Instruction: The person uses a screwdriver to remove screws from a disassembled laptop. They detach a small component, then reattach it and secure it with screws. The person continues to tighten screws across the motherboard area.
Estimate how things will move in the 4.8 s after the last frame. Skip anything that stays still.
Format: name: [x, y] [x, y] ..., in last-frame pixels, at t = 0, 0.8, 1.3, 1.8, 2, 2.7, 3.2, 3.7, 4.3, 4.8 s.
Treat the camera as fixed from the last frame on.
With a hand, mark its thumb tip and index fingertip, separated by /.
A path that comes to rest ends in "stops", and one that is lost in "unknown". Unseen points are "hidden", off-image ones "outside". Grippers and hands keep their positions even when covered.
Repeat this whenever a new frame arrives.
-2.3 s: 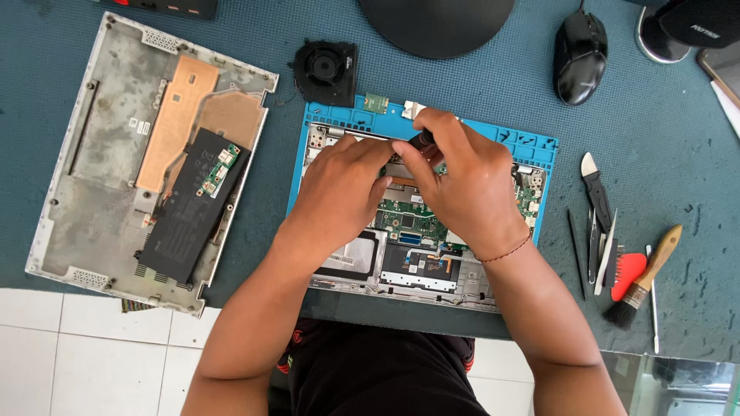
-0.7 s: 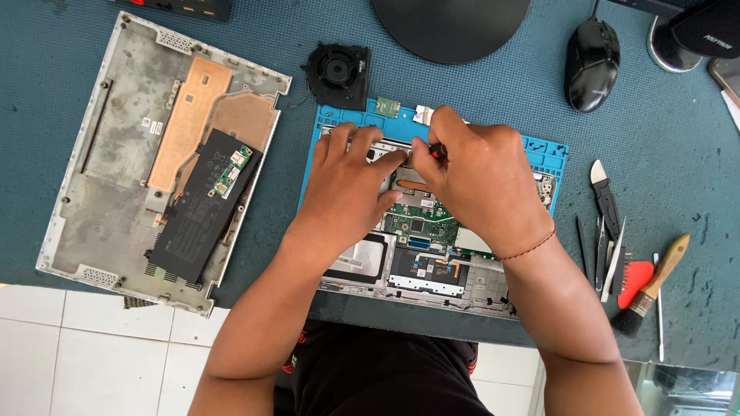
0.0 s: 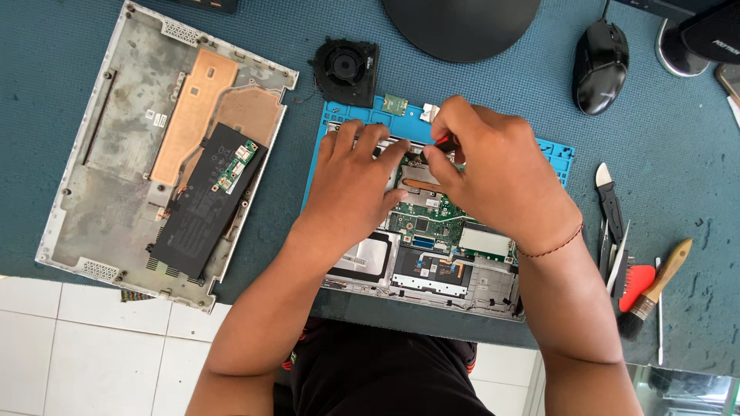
black and red screwdriver: [443, 143] [455, 141] [447, 146] [473, 145] [490, 138] [465, 141] [450, 143] [438, 146] [438, 146] [580, 183]
dark screwdriver bit: hidden hidden hidden [416, 158] [427, 154] hidden hidden hidden hidden [518, 157]
right hand: [434, 152]/[443, 139] [436, 136]/[455, 139] [421, 143]/[450, 140] [455, 130]/[481, 138] [479, 123]/[501, 130] [451, 133]/[473, 134] [425, 138]/[452, 142] [417, 135]/[447, 142] [435, 149]/[439, 151] [586, 176]/[605, 189]

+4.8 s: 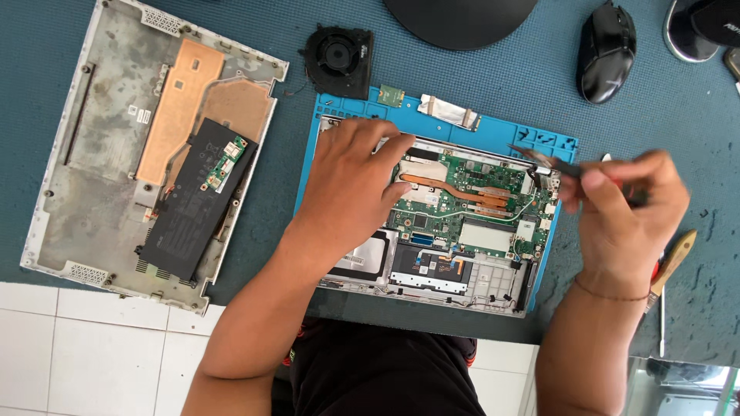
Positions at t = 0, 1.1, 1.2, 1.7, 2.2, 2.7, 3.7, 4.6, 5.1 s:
black and red screwdriver: [584, 176] [521, 242] [521, 243] [523, 242] [570, 224] [565, 230] [692, 313] [739, 300] [739, 300]
black screwdriver bit holder: [626, 266] [626, 266] [626, 266] [626, 266] [626, 266] [626, 266] [626, 266] [628, 266] [606, 285]
dark screwdriver bit: [519, 149] [431, 265] [431, 265] [431, 263] [501, 213] [487, 224] [571, 243] stops
left hand: [408, 188]/[411, 140] [432, 276]/[406, 275] [432, 275]/[406, 276] [433, 275]/[409, 274] [405, 161]/[397, 181] [421, 164]/[405, 186] [525, 282]/[501, 271] [599, 298]/[593, 281] [617, 294]/[638, 274]
right hand: [591, 169]/[610, 183] [472, 273]/[482, 254] [471, 271]/[481, 254] [469, 274]/[478, 256] [535, 238]/[545, 222] [524, 244]/[523, 228] [582, 280]/[590, 273] [626, 285]/[650, 287] [597, 288]/[609, 277]

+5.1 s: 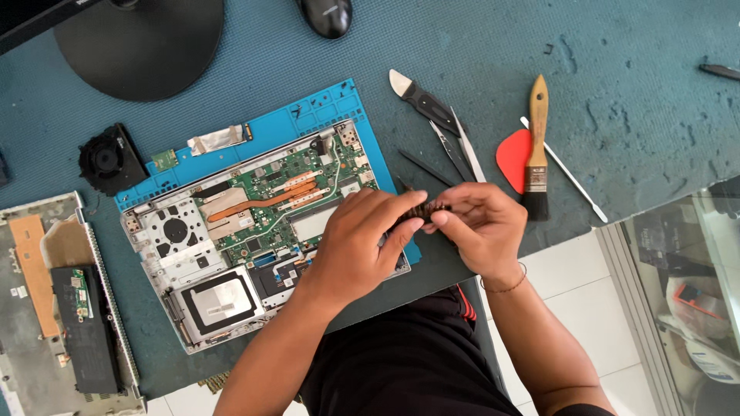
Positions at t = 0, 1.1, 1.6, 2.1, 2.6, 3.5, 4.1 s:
black and red screwdriver: [407, 190] [407, 190] [407, 190] [407, 190] [407, 190] [445, 249] [498, 228]
black screwdriver bit holder: [425, 210] [415, 218] [432, 227] [454, 225] [458, 169] stops
dark screwdriver bit: [401, 181] [401, 181] [401, 181] [401, 181] [401, 181] [436, 228] hidden
thin screwdriver bit: hidden hidden [425, 223] [358, 205] [379, 196] hidden hidden
left hand: [419, 221]/[423, 190] [410, 222]/[411, 196] [417, 233]/[419, 223] [345, 208]/[350, 202] [372, 200]/[372, 200] [425, 219]/[435, 213] [444, 205]/[446, 198]
right hand: [436, 214]/[446, 194] [441, 227]/[452, 204] [428, 240]/[438, 222] [474, 214]/[479, 207] [435, 196]/[441, 191] [457, 237]/[440, 233] [499, 217]/[485, 209]

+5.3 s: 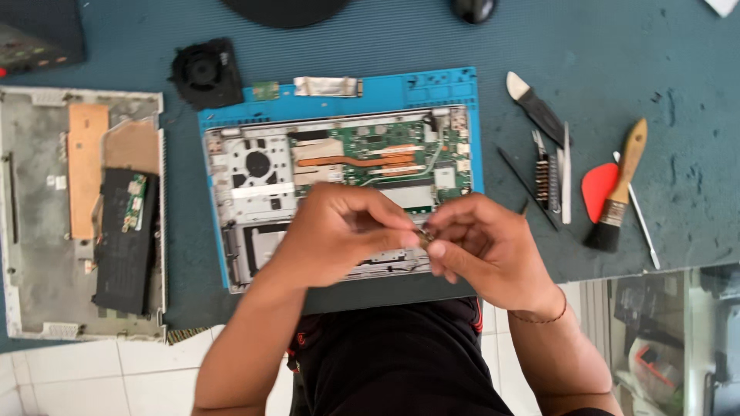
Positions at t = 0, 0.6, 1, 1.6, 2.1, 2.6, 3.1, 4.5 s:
black and red screwdriver: [441, 240] [236, 120] [208, 129] [213, 127] [214, 127] [220, 119] [219, 120] [204, 125]
thin screwdriver bit: [419, 232] [267, 144] hidden hidden hidden hidden hidden hidden
left hand: [414, 243]/[409, 224] [276, 145]/[280, 112] [277, 142]/[293, 129] [279, 138]/[294, 127] [282, 139]/[296, 126] [281, 138]/[299, 121] [282, 138]/[298, 124] [267, 139]/[275, 102]
right hand: [439, 247]/[436, 221] [310, 108]/[321, 83] [273, 114]/[271, 93] [278, 115]/[278, 96] [277, 116]/[274, 96] [260, 123]/[281, 94] [261, 121]/[276, 99] [273, 121]/[283, 115]

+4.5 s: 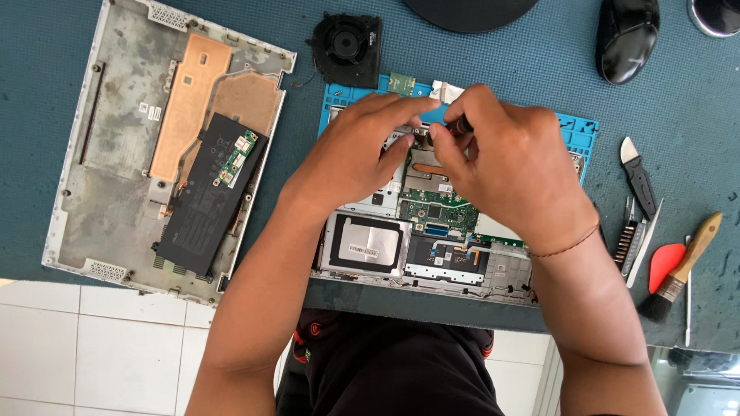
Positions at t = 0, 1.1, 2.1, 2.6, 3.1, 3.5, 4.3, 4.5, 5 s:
left hand: [408, 136]/[435, 104] [412, 164]/[410, 133] [417, 189]/[411, 152] [411, 197]/[412, 149] [404, 151]/[409, 141] [407, 158]/[408, 144] [413, 180]/[406, 152] [417, 185]/[405, 153] [417, 188]/[411, 146]
right hand: [438, 125]/[457, 124] [433, 142]/[443, 120] [433, 140]/[444, 114] [435, 128]/[442, 112] [433, 127]/[448, 103] [438, 126]/[447, 110] [451, 129]/[438, 110] [432, 131]/[441, 107] [458, 130]/[443, 108]

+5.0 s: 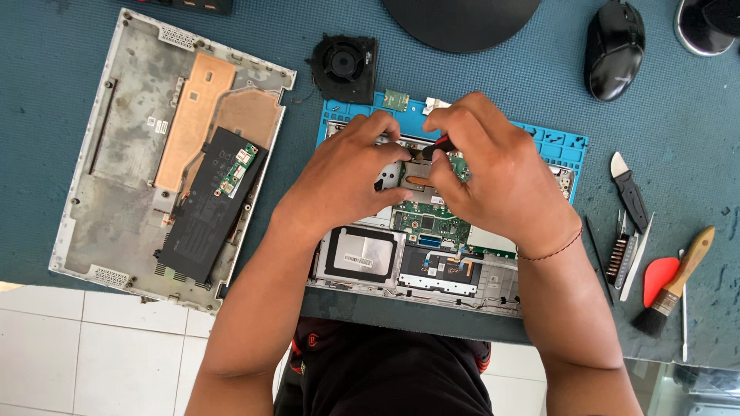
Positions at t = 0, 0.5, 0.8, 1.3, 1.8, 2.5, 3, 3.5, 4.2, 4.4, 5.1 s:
black and red screwdriver: [441, 144] [497, 122] [528, 158] [535, 175] [534, 178] [533, 180] [514, 187] [513, 193] [628, 190] [647, 192] [588, 190]
thin screwdriver bit: hidden [432, 153] [469, 177] [478, 192] [469, 187] [461, 185] hidden hidden [555, 222] hidden hidden
left hand: [410, 200]/[405, 160] [423, 182]/[426, 152] [446, 201]/[458, 178] [464, 205]/[468, 197] [462, 193]/[464, 188] [458, 190]/[465, 181] [475, 207]/[479, 203] [470, 201]/[474, 195] [419, 221]/[436, 163] [420, 214]/[437, 162] [414, 209]/[426, 165]
right hand: [445, 146]/[430, 125] [505, 104]/[518, 74] [548, 137]/[549, 134] [556, 155]/[561, 153] [563, 171]/[576, 166] [556, 171]/[568, 169] [524, 178]/[537, 182] [530, 185]/[542, 189] [685, 161]/[637, 176] [685, 147]/[656, 184] [576, 172]/[594, 153]

